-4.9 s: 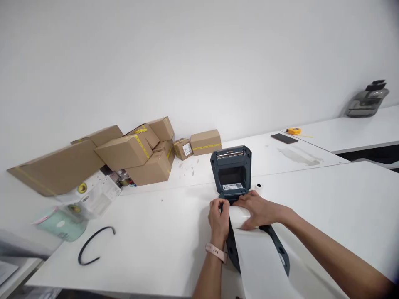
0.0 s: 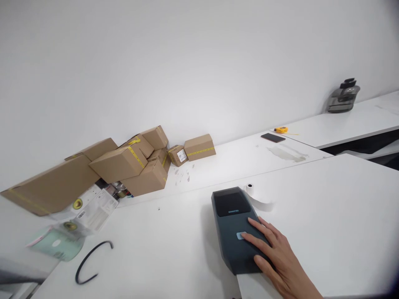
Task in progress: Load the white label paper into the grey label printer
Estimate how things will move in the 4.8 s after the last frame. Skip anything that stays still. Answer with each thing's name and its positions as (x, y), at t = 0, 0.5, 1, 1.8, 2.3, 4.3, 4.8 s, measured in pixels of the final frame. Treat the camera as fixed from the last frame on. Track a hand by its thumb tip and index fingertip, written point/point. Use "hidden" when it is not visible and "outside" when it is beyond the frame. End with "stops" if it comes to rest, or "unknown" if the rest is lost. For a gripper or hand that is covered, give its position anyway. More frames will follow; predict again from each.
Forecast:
grey label printer: (238, 230) (238, 230) (242, 234) (240, 221) (233, 209) (237, 215) (237, 215)
wide white label paper roll: (257, 287) (256, 237) (255, 192) stops
small white paper roll: (250, 189) (250, 189) (250, 189) (250, 189) (250, 189) (251, 189) (267, 198)
right hand: (257, 254)/(244, 236) (256, 253)/(243, 236) (262, 251)/(249, 229) (250, 198)/(240, 178) (233, 156)/(234, 147) (251, 190)/(247, 184) (266, 198)/(262, 195)

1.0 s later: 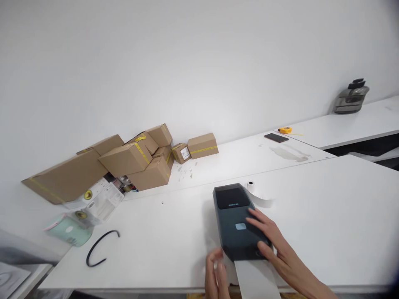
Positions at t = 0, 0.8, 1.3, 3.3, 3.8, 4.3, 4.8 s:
grey label printer: (241, 223) (238, 210) (233, 201) (237, 208) stops
small white paper roll: (251, 187) (251, 187) (251, 187) (251, 185) (264, 192) (235, 207) (239, 216)
left hand: (215, 254)/(217, 243) (198, 199)/(202, 191) (219, 198)/(217, 193) (217, 198)/(212, 190) (217, 198)/(213, 190) (218, 198)/(213, 190) (223, 198)/(215, 191)
right hand: (258, 238)/(248, 219) (249, 189)/(240, 171) (235, 151)/(236, 144) (252, 186)/(247, 180) (264, 190)/(260, 188) (232, 213)/(230, 212) (236, 213)/(237, 214)

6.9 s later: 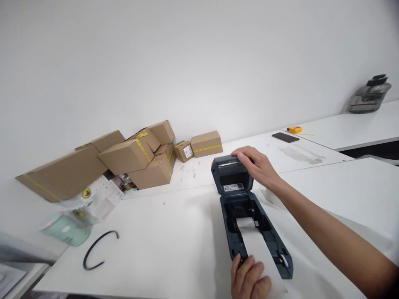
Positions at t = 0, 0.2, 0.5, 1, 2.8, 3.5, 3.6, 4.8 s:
grey label printer: (245, 216) (250, 221) (251, 230) (251, 233) (252, 230) (249, 219) (247, 217) (245, 216)
small white paper roll: (246, 225) (250, 237) (256, 252) (268, 286) (268, 286) (268, 286) (268, 286) hidden
right hand: (240, 154)/(232, 158) (263, 216)/(256, 203) (272, 248)/(263, 237) (273, 246)/(278, 224) (271, 260)/(261, 234) (244, 153)/(238, 145) (239, 148)/(238, 140) unknown

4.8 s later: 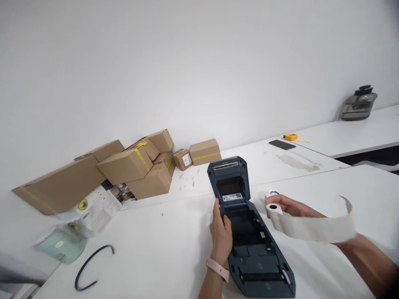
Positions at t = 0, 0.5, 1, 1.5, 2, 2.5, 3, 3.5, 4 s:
grey label printer: (244, 228) (244, 227) (246, 225) (246, 223) (244, 227) (240, 226) (240, 226) (245, 227) (254, 245)
wide white label paper roll: (273, 196) (273, 196) (273, 196) (283, 199) (255, 222) (235, 232) (239, 231) (255, 263) outside
left hand: (224, 216)/(217, 200) (224, 216)/(218, 201) (224, 216)/(219, 201) (226, 215)/(221, 203) (224, 216)/(220, 205) (223, 216)/(219, 207) (226, 215)/(225, 209) unknown

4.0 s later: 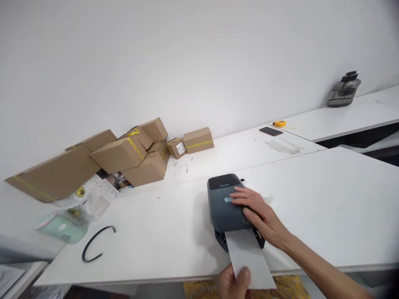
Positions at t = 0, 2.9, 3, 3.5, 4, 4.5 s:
grey label printer: (233, 212) (233, 214) (233, 215) (232, 210) (228, 200) (227, 198)
wide white label paper roll: (247, 256) (242, 252) (242, 252) (242, 252) (242, 252) (224, 200)
right hand: (245, 207)/(232, 202) (258, 234)/(249, 209) (261, 229)/(253, 207) (261, 219)/(252, 199) (225, 148)/(223, 141) (226, 211)/(217, 194)

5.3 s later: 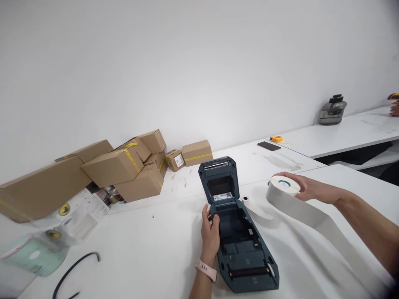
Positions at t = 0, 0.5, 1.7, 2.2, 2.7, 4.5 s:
grey label printer: (234, 224) (233, 224) (234, 224) (232, 225) (232, 223) (238, 238)
wide white label paper roll: (284, 191) (261, 203) stops
small white paper roll: (246, 202) (246, 202) (234, 232) (235, 226) (237, 237) hidden
left hand: (214, 213)/(208, 205) (215, 213)/(208, 206) (217, 214)/(210, 206) (222, 215)/(211, 205) (234, 257)/(237, 245) unknown
right hand: (286, 210)/(266, 192) (271, 208)/(254, 193) (235, 240)/(241, 229) unknown

